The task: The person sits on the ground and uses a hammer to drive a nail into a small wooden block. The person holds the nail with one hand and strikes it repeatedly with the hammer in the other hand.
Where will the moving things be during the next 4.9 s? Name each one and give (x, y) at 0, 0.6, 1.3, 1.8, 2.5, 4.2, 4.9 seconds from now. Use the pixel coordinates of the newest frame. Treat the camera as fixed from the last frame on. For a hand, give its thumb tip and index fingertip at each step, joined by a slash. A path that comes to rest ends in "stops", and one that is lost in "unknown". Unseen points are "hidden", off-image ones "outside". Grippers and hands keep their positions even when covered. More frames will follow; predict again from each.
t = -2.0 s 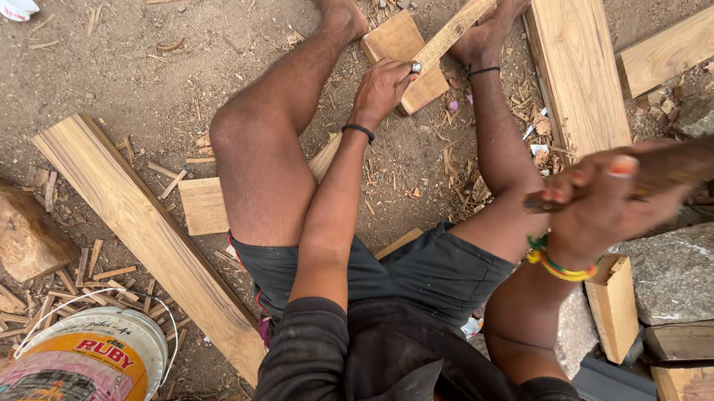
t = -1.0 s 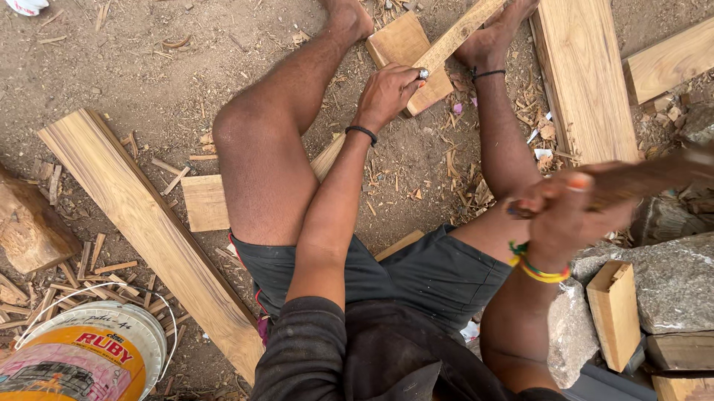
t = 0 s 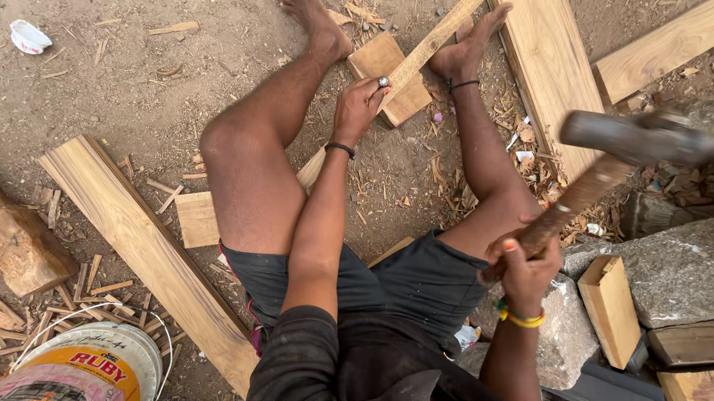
wooden-handled hammer: (586, 189) (563, 141) (429, 153) (497, 135) (533, 123) (493, 100) (619, 182)
nail-like metal punch: (380, 85) (396, 96) (393, 99) (381, 83) (382, 94) (392, 96) (389, 100)
left hand: (386, 91)/(387, 84) (396, 103)/(396, 98) (395, 102)/(394, 100) (384, 89)/(385, 82) (385, 101)/(385, 95) (388, 105)/(389, 101) (390, 106)/(389, 101)
right hand: (505, 235)/(520, 219) (512, 154)/(525, 148) (428, 177)/(436, 174) (459, 170)/(463, 160) (483, 166)/(494, 159) (470, 147)/(479, 142) (586, 176)/(587, 170)

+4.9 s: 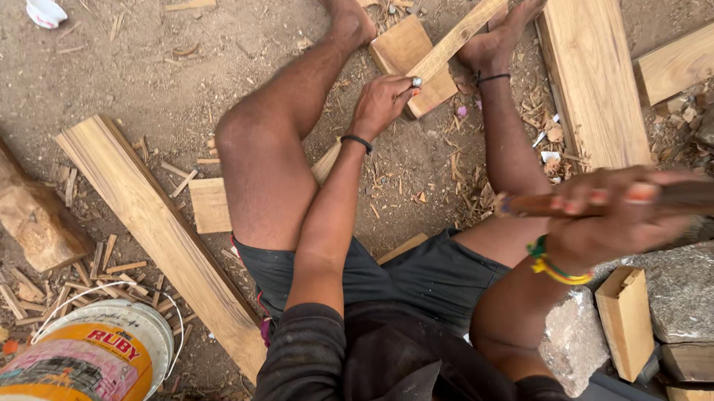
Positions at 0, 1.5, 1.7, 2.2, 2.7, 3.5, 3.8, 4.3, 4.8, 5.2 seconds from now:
wooden-handled hammer: (669, 199) (499, 103) (473, 124) (676, 204) (455, 130) (567, 109) (466, 129) (667, 181) (438, 123) (596, 142)
nail-like metal punch: (414, 84) (411, 86) (414, 82) (411, 83) (411, 86) (412, 85) (407, 78) (395, 82) (393, 89) (398, 86)
left hand: (414, 91)/(414, 85) (410, 89)/(413, 78) (409, 88)/(412, 77) (413, 91)/(413, 84) (409, 86)/(411, 78) (410, 93)/(413, 83) (406, 88)/(409, 80) (397, 88)/(398, 81) stops
right hand: (631, 188)/(632, 182) (486, 148)/(502, 147) (466, 165)/(480, 159) (625, 188)/(643, 179) (451, 172)/(460, 169) (501, 153)/(513, 149) (454, 176)/(463, 179) (593, 177)/(596, 170) (439, 163)/(453, 159) (517, 173)/(526, 169)

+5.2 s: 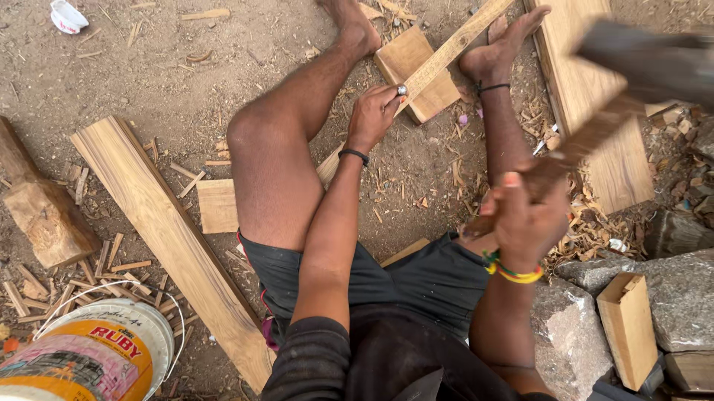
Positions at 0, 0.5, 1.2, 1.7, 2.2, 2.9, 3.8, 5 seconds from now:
wooden-handled hammer: (586, 139) (489, 113) (660, 192) (449, 143) (499, 149) (611, 144) (648, 174) (601, 121)
nail-like metal punch: (399, 92) (405, 88) (405, 92) (409, 93) (375, 77) (391, 85) (395, 82) (398, 90)
left hand: (401, 97)/(403, 90) (403, 98)/(406, 88) (405, 99)/(408, 88) (407, 104)/(411, 92) (380, 83)/(381, 77) (392, 91)/(391, 83) (397, 90)/(392, 87) (399, 98)/(398, 91)
right hand: (513, 170)/(521, 166) (468, 156)/(481, 149) (620, 174)/(626, 162) (446, 183)/(458, 183) (468, 197)/(476, 194) (533, 147)/(545, 142) (633, 159)/(636, 141) (524, 147)/(534, 142)

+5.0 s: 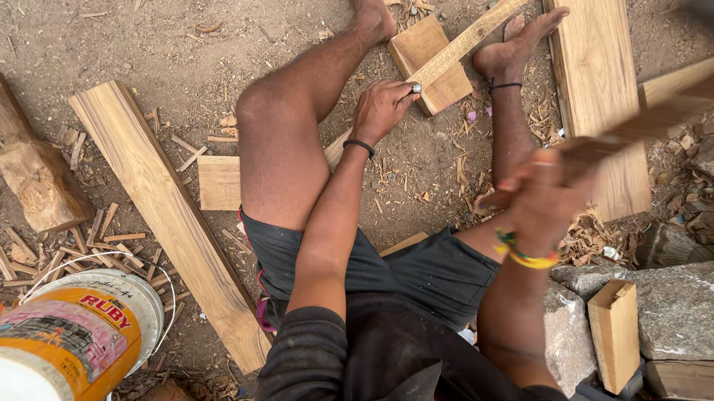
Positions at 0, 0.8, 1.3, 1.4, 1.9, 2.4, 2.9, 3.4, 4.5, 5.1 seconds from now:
wooden-handled hammer: (619, 136) (597, 134) (543, 109) (437, 123) (591, 120) (480, 114) (583, 123) (537, 111) (414, 192) (413, 191)
nail-like metal punch: (414, 90) (400, 82) (404, 83) (403, 87) (404, 83) (407, 89) (405, 91) (410, 92) (374, 86) (394, 86)
left hand: (414, 99)/(414, 91) (402, 88)/(400, 82) (403, 92)/(406, 80) (403, 94)/(405, 81) (407, 89)/(407, 79) (407, 94)/(410, 85) (406, 97)/(407, 91) (410, 100)/(411, 91) (382, 92)/(383, 84) (399, 88)/(397, 84)
right hand: (540, 156)/(549, 152) (532, 172)/(539, 171) (492, 147)/(507, 145) (444, 160)/(459, 158) (524, 165)/(530, 169) (470, 159)/(479, 151) (520, 168)/(526, 167) (492, 161)/(525, 159) (408, 195)/(407, 200) (407, 195)/(408, 200)

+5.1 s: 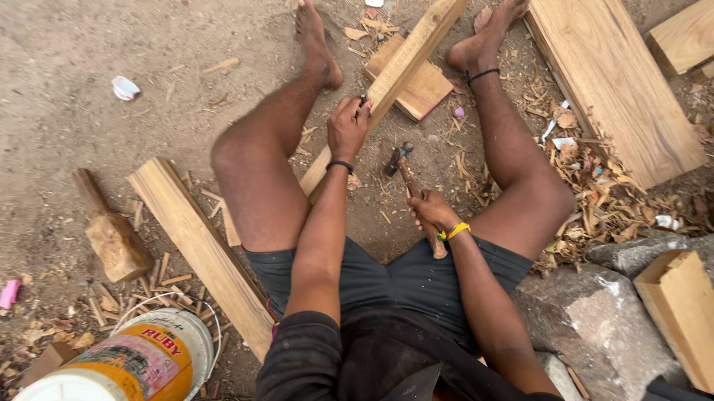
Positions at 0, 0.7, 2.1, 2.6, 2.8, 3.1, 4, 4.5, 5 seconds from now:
wooden-handled hammer: (416, 195) (427, 199) (509, 117) (473, 86) (430, 107) (517, 66) (460, 108) (570, 100) (477, 104)
nail-like metal punch: (361, 104) (360, 100) (381, 91) (385, 92) (386, 90) (383, 90) (390, 94) (393, 95) (373, 94)
left hand: (365, 104)/(364, 101) (367, 104)/(368, 96) (383, 97)/(385, 93) (385, 98)/(386, 89) (385, 95)/(386, 90) (386, 96)/(387, 91) (390, 99)/(392, 96) (393, 102)/(393, 96) (377, 98)/(378, 93)
right hand: (410, 200)/(413, 204) (422, 201)/(424, 205) (470, 185)/(485, 176) (453, 154)/(480, 145) (442, 168)/(461, 167) (470, 149)/(487, 141) (446, 173)/(467, 175) (489, 150)/(525, 133) (460, 173)/(477, 173)

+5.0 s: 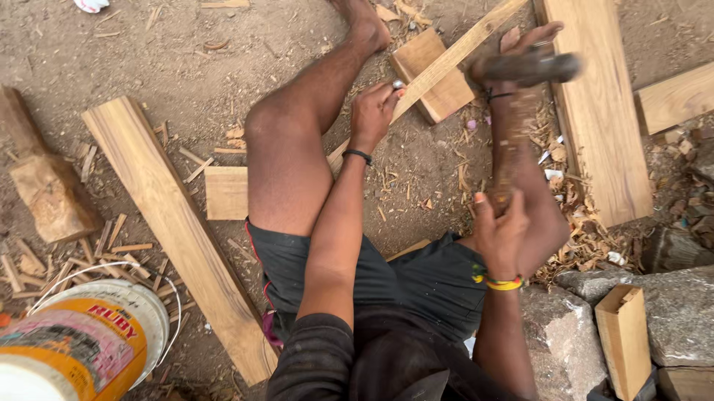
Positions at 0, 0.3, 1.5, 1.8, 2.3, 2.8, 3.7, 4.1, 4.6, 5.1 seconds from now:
wooden-handled hammer: (511, 131) (632, 163) (637, 192) (450, 137) (640, 197) (460, 133) (528, 116) (485, 133) (633, 185) (462, 131)
nail-like metal punch: (395, 88) (401, 93) (413, 96) (407, 102) (412, 96) (412, 97) (400, 90) (395, 89) (402, 90) (402, 90)
left hand: (397, 94)/(400, 89) (403, 98)/(403, 93) (411, 102)/(413, 95) (410, 104)/(413, 94) (411, 103)/(411, 100) (410, 107)/(409, 100) (400, 95)/(401, 87) stops
right hand: (479, 194)/(492, 197) (548, 191)/(562, 188) (549, 188)/(564, 180) (451, 193)/(468, 193) (551, 200)/(563, 191) (452, 193)/(468, 194) (479, 172)/(506, 170) (458, 198)/(468, 197) (553, 180)/(575, 165) (452, 193)/(468, 191)

